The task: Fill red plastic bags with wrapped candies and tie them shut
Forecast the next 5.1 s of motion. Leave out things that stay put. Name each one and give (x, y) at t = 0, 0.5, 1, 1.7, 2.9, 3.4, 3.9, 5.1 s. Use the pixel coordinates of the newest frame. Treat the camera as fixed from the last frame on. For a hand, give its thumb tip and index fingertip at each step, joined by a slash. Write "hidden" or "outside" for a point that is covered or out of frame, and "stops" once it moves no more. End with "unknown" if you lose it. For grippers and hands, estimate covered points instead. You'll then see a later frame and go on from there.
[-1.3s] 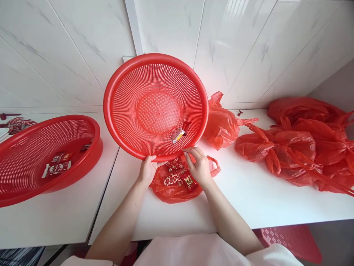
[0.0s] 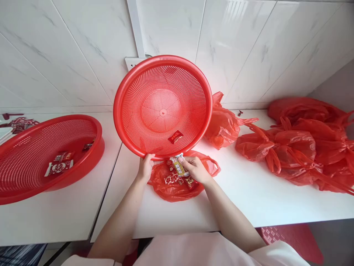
red plastic colander: (163, 108) (187, 116) (152, 110) (169, 109) hidden (30, 182) (9, 177) (9, 177)
red colander with assorted candies: (45, 157) (45, 157) (45, 157) (45, 157) hidden (144, 126) stops
yellow and white wrapped candy: (180, 166) (180, 175) stops
small red wrapped candy: (175, 137) (183, 148) (182, 157) hidden hidden hidden hidden hidden
open red plastic bag of candies: (178, 180) (178, 180) (178, 180) (178, 180) (178, 180) (178, 180) (178, 180) (182, 195)
left hand: (155, 154)/(157, 148) (161, 158)/(162, 155) (147, 151)/(149, 147) (139, 150)/(149, 148) unknown
right hand: (180, 159)/(178, 169) (179, 158)/(184, 146) (181, 161)/(180, 150) (192, 155)/(194, 149) (111, 217)/(114, 191) (90, 181)/(92, 163) (155, 194)/(149, 195) (218, 171)/(218, 159)

